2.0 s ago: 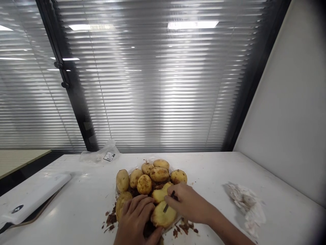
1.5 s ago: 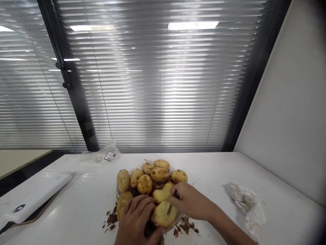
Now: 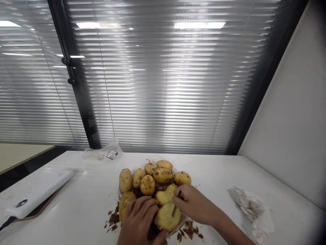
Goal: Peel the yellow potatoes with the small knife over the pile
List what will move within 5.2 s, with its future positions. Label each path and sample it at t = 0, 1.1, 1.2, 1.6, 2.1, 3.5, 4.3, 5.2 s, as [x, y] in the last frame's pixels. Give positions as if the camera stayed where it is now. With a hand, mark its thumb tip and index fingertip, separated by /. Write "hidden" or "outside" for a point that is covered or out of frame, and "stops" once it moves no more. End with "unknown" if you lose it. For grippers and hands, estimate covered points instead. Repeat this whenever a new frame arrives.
small dark-handled knife: [175, 208] [176, 206] [172, 206] [171, 208] [175, 208] [171, 214] [170, 210] [175, 200]
right hand: [175, 199]/[186, 203] [175, 198]/[186, 199] [172, 199]/[186, 201] [170, 200]/[184, 205] [176, 200]/[187, 201] [173, 206]/[187, 209] [171, 201]/[185, 205] [175, 194]/[186, 201]

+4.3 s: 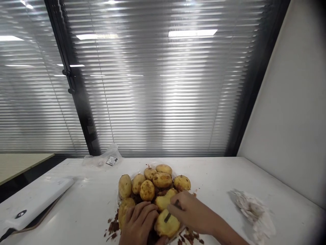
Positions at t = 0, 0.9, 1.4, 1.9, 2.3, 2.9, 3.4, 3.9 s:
small dark-handled knife: [169, 215] [175, 205] [170, 213] [174, 207] [171, 206] [172, 208] [169, 209] [173, 208]
right hand: [170, 205]/[184, 209] [175, 198]/[185, 205] [170, 203]/[184, 209] [173, 200]/[185, 205] [171, 200]/[184, 206] [170, 199]/[185, 203] [168, 200]/[182, 211] [170, 202]/[188, 211]

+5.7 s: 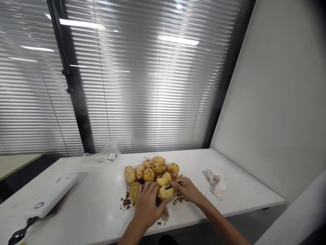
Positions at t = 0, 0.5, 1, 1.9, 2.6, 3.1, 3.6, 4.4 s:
small dark-handled knife: [171, 186] [174, 188] [177, 182] [172, 184] stops

